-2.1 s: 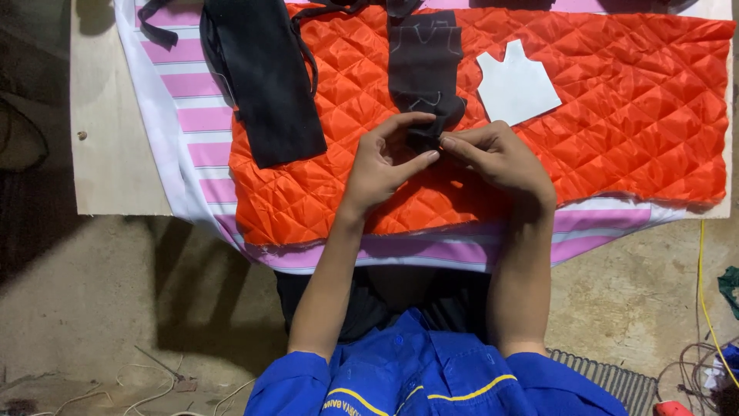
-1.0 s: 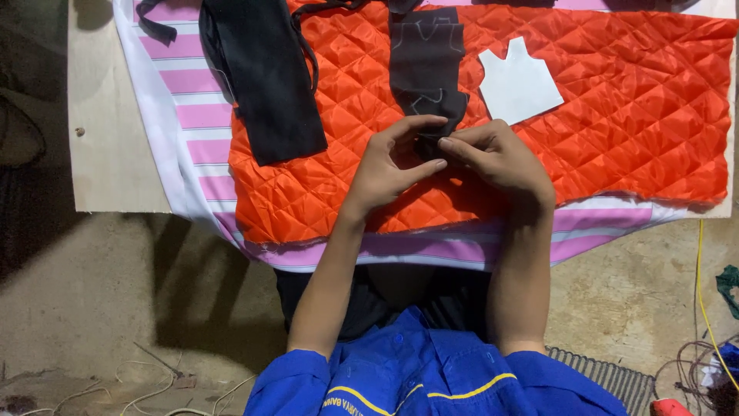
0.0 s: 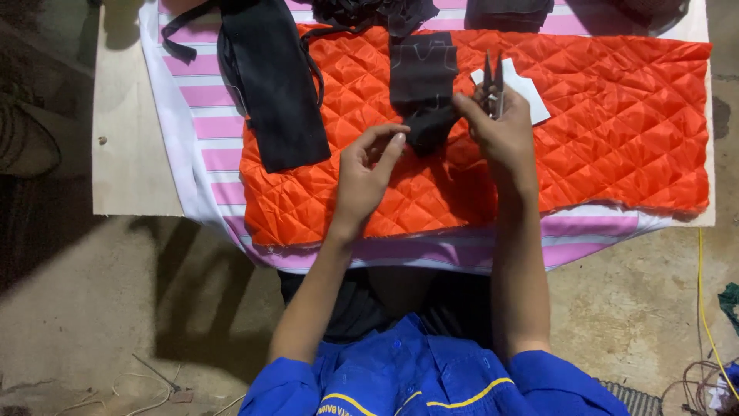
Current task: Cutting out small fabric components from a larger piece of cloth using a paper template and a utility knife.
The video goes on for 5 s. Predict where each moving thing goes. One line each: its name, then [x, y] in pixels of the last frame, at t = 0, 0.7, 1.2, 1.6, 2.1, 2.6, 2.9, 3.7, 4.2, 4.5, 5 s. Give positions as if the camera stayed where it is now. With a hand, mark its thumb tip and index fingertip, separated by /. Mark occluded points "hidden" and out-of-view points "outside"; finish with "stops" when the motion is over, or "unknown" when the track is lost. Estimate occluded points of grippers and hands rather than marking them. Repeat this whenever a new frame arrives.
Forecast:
black fabric strip with chalk outlines: [423, 92] [435, 74] [439, 77] [435, 77] [436, 74] [437, 85] [437, 83] [430, 75] [434, 71] stops
small metal thread snips: [493, 88] [486, 83] [514, 66] [490, 73] [478, 75] [487, 75] [486, 68] [469, 67] [465, 88] stops
left hand: [405, 137]/[408, 126] [427, 71]/[422, 41] [434, 77]/[433, 68] [433, 79]/[433, 36] [444, 76]/[439, 38] [451, 95]/[449, 62] [451, 94]/[454, 60] [451, 94]/[441, 48] [448, 93]/[432, 34] [452, 99]/[436, 39] [456, 103]/[437, 40]
right hand: [454, 94]/[472, 104] [466, 100]/[463, 92] [480, 75]/[469, 57] [457, 76]/[463, 72] [457, 91]/[457, 82] [460, 89]/[458, 85] [460, 82]/[462, 82] [480, 62]/[463, 73] [480, 88]/[463, 110] [475, 91]/[476, 122] [475, 90]/[475, 121]

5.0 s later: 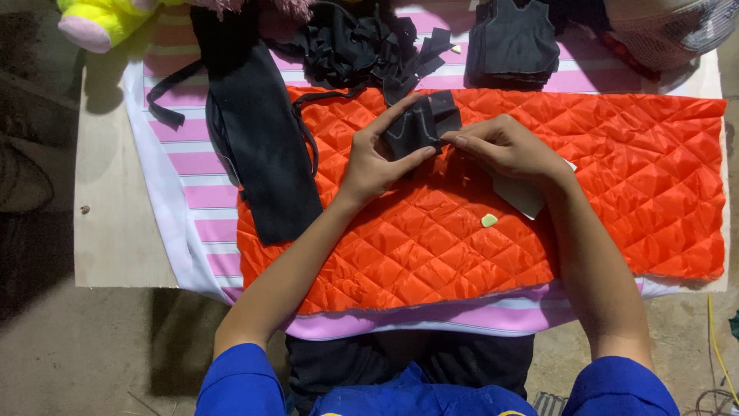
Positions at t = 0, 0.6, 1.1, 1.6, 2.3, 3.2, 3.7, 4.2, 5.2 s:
black fabric strip with chalk outlines: [419, 126] [419, 125] [417, 124] [416, 124] [416, 124] [417, 124] [400, 128] [389, 124] [397, 133]
small metal thread snips: [450, 139] [449, 140] [449, 139] [446, 138] [446, 135] [457, 115] [428, 133] [441, 134] [417, 161]
left hand: [440, 154]/[419, 93] [440, 154]/[418, 91] [439, 153]/[415, 91] [437, 153]/[414, 90] [438, 151]/[416, 89] [419, 139]/[421, 92] [416, 164]/[402, 117] [405, 151]/[390, 118] [402, 163]/[378, 122]
right hand: [459, 141]/[460, 170] [460, 143]/[449, 162] [457, 142]/[448, 159] [455, 140]/[457, 166] [457, 137]/[442, 145] [466, 107]/[464, 137] [411, 145]/[413, 149] [422, 143]/[415, 132] [423, 164]/[433, 201]

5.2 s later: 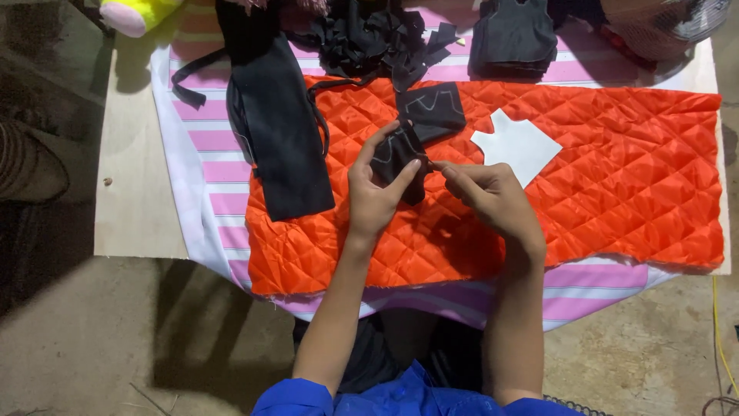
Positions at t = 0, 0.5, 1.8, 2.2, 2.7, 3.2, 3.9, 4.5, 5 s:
right hand: [442, 168]/[452, 205] [443, 173]/[431, 184] [440, 180]/[431, 171] [443, 178]/[432, 170] [442, 177]/[430, 170] [438, 175]/[432, 180] [432, 164]/[430, 191] [433, 162]/[419, 162] [432, 161]/[421, 180]

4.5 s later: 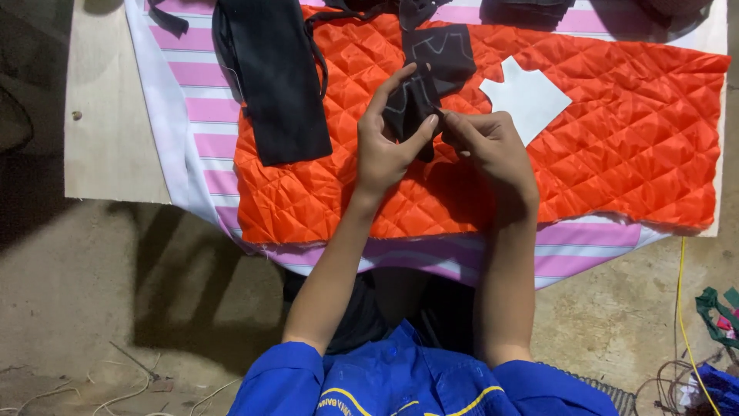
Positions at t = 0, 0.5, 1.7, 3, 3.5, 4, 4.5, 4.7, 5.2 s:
small metal thread snips: [443, 114] [442, 116] [444, 107] [447, 94] [447, 94] [446, 93] [449, 109] [445, 111] [454, 112]
left hand: [435, 121]/[413, 66] [436, 123]/[413, 68] [437, 115]/[413, 66] [445, 122]/[421, 71] [449, 126]/[428, 73] [449, 127]/[427, 73] [416, 105]/[422, 78] [426, 113]/[417, 73] [402, 98]/[389, 64]
right hand: [450, 116]/[432, 117] [447, 115]/[434, 136] [448, 107]/[445, 141] [455, 99]/[449, 135] [456, 99]/[454, 137] [455, 96]/[451, 136] [452, 102]/[465, 152] [451, 112]/[465, 153] [463, 107]/[486, 150]

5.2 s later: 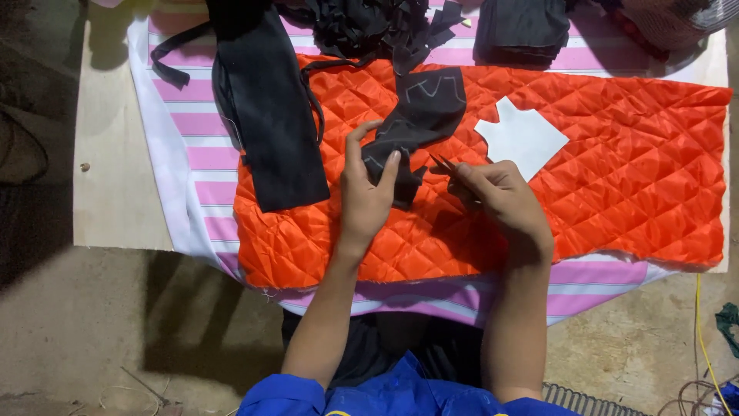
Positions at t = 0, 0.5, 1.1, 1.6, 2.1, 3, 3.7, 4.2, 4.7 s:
small metal thread snips: [447, 166] [441, 173] [446, 180] [445, 179] [443, 179] [449, 164] [475, 168] [485, 146] [478, 152]
left hand: [396, 154]/[382, 122] [422, 177]/[418, 144] [433, 197]/[435, 156] [431, 196]/[434, 155] [432, 196]/[436, 156] [413, 166]/[401, 115] [427, 183]/[414, 123] [427, 168]/[409, 122] [421, 165]/[424, 146]
right hand: [456, 162]/[479, 203] [452, 175]/[442, 194] [453, 182]/[439, 188] [452, 186]/[438, 186] [451, 186]/[436, 185] [455, 162]/[445, 182] [437, 164]/[439, 146] [454, 150]/[454, 143] [448, 158]/[448, 152]

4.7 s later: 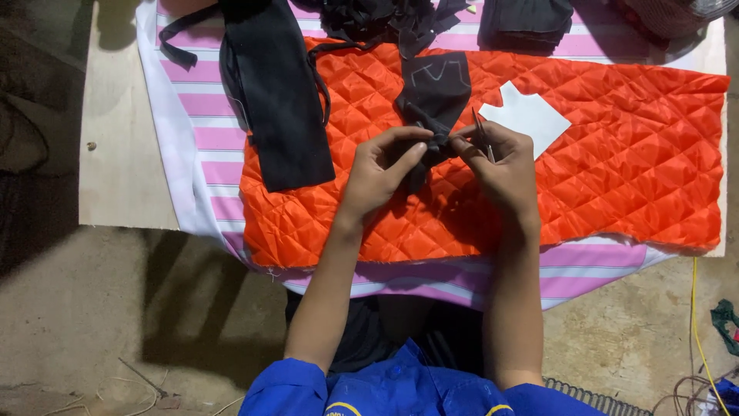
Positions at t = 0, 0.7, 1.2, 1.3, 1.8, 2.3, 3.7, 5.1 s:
small metal thread snips: [483, 136] [450, 160] [447, 165] [445, 164] [443, 164] [442, 162] [456, 139] [447, 147]
left hand: [426, 147]/[429, 128] [429, 163]/[425, 129] [433, 177]/[434, 139] [431, 176]/[434, 139] [431, 178]/[435, 139] [432, 179]/[436, 137] [420, 138]/[418, 112] [437, 153]/[420, 114]
right hand: [453, 142]/[452, 136] [455, 154]/[467, 190] [453, 165]/[444, 183] [454, 167]/[446, 184] [451, 171]/[441, 180] [448, 167]/[438, 178] [461, 136]/[474, 179] [451, 148]/[439, 158]

